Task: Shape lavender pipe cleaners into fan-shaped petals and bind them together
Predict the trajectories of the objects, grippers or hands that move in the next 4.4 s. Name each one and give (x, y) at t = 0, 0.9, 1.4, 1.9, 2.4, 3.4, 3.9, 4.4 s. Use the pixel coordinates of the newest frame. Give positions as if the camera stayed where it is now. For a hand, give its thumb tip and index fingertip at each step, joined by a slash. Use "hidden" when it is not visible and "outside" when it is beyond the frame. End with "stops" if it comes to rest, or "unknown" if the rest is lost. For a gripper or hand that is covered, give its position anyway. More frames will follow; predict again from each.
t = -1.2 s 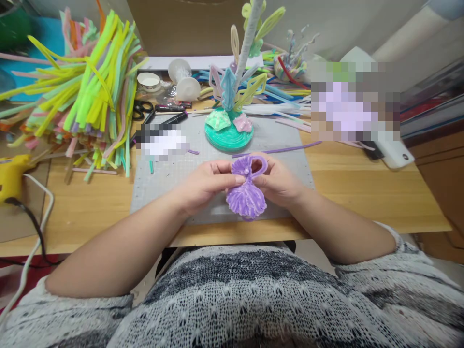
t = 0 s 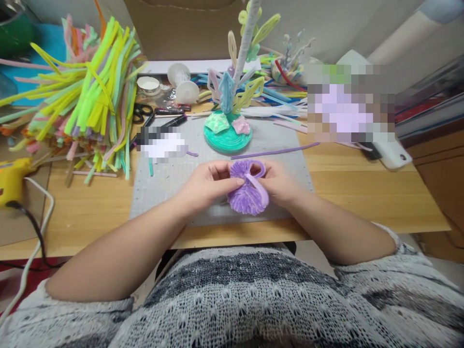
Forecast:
lavender pipe cleaner petal piece: (247, 188) (238, 170) (217, 156) (235, 174) (245, 184) (245, 190) (238, 170) (235, 175)
left hand: (250, 182)/(248, 178) (243, 171)/(235, 162) (224, 151)/(215, 147) (232, 178)/(235, 175) (243, 192)/(245, 188) (245, 199)/(245, 191) (238, 176)/(237, 170) (237, 175)/(238, 173)

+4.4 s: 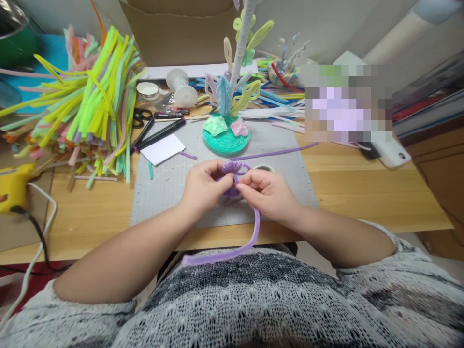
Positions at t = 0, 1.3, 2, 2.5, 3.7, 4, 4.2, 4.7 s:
lavender pipe cleaner petal piece: (233, 177) (226, 178) (229, 180) (236, 178) (230, 189) (233, 189) (235, 183) (231, 184)
left hand: (235, 177)/(236, 175) (240, 171)/(236, 176) (243, 175)/(239, 178) (240, 175)/(233, 160) (240, 173)/(233, 177) (247, 180)/(238, 181) (246, 179)/(241, 182) (244, 178)/(237, 184)
right hand: (236, 187)/(242, 193) (239, 177)/(237, 172) (252, 164)/(254, 165) (250, 166)/(255, 168) (236, 176)/(242, 175) (240, 172)/(248, 173) (246, 166)/(248, 167) (234, 178)/(245, 188)

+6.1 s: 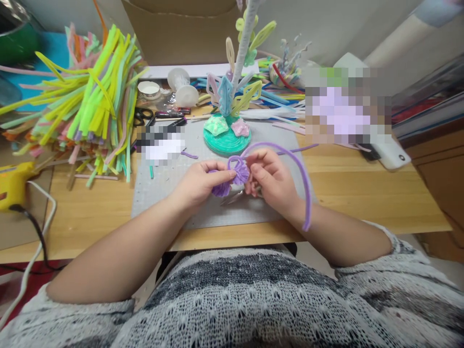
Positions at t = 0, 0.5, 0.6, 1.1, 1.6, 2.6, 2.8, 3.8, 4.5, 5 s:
lavender pipe cleaner petal piece: (233, 176) (238, 181) (237, 181) (233, 181) (237, 184) (234, 191) (233, 194) (242, 166) (245, 161) (247, 164)
left hand: (241, 173)/(232, 176) (244, 182)/(237, 183) (244, 180)/(237, 182) (242, 177)/(234, 179) (243, 182)/(235, 185) (241, 181)/(236, 187) (244, 184)/(233, 187) (235, 169)/(224, 172) (238, 169)/(230, 176) (240, 173)/(233, 180)
right hand: (248, 166)/(246, 169) (247, 166)/(249, 169) (247, 165)/(249, 168) (247, 176)/(250, 176) (244, 170)/(241, 174) (237, 173)/(246, 180) (239, 172)/(240, 176) (276, 150)/(270, 142) (263, 206)/(255, 199) (261, 193)/(255, 191)

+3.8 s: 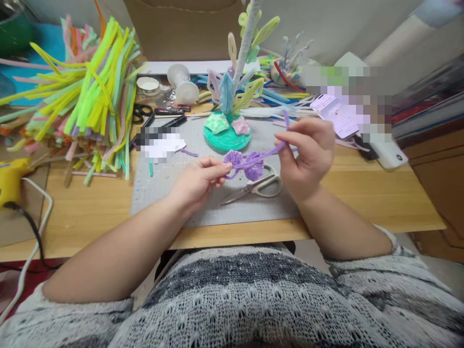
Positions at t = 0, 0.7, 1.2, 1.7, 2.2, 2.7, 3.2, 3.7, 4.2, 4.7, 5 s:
lavender pipe cleaner petal piece: (244, 164) (247, 159) (249, 162) (249, 163) (248, 165) (248, 165) (244, 162) (245, 163) (243, 166) (245, 155) (244, 148)
left hand: (236, 167)/(225, 170) (239, 167)/(231, 174) (242, 171)/(235, 178) (242, 170)/(233, 178) (245, 174)/(233, 180) (246, 175)/(234, 180) (240, 170)/(230, 176) (241, 171)/(234, 178) (243, 173)/(234, 181) (235, 163)/(229, 169) (235, 165)/(233, 168)
right hand: (277, 148)/(272, 140) (264, 204)/(258, 196) (263, 191)/(258, 189) (275, 193)/(275, 191) (260, 186)/(256, 184) (256, 175)/(258, 176) (254, 177)/(257, 169) (256, 172)/(259, 164) (254, 172)/(254, 169) (275, 166)/(278, 159) (247, 171)/(242, 171)

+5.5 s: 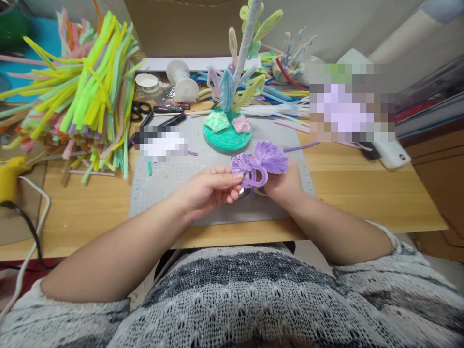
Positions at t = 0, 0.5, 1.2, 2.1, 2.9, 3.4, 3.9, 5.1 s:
lavender pipe cleaner petal piece: (257, 163) (257, 160) (260, 168) (241, 164) (232, 168) (239, 172) (237, 172) (247, 168)
left hand: (246, 179)/(240, 184) (245, 177)/(238, 183) (249, 185)/(237, 193) (241, 172)/(241, 168) (236, 162)/(229, 165) (227, 163)/(233, 167) (237, 165)/(225, 162) (238, 182)/(241, 187)
right hand: (247, 167)/(250, 170) (253, 164)/(251, 157) (246, 177)/(262, 185) (244, 171)/(242, 180) (253, 210)/(241, 215) (332, 145)/(312, 162) (308, 210)/(278, 223) (244, 176)/(241, 186)

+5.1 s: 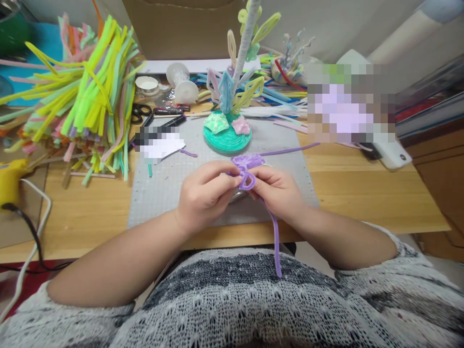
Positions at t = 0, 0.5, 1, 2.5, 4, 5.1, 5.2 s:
lavender pipe cleaner petal piece: (246, 169) (244, 169) (241, 166) (250, 196) (237, 157) (244, 184) (244, 183)
left hand: (238, 184)/(241, 189) (234, 181)/(237, 182) (233, 180)/(237, 183) (249, 181)/(243, 180) (230, 158)/(225, 155) (245, 171)/(236, 169) (245, 170)/(235, 170)
right hand: (243, 178)/(241, 188) (242, 175)/(247, 182) (247, 175)/(243, 172) (249, 179)/(252, 175) (237, 202)/(232, 206) (243, 179)/(240, 176) (242, 178)/(240, 174)

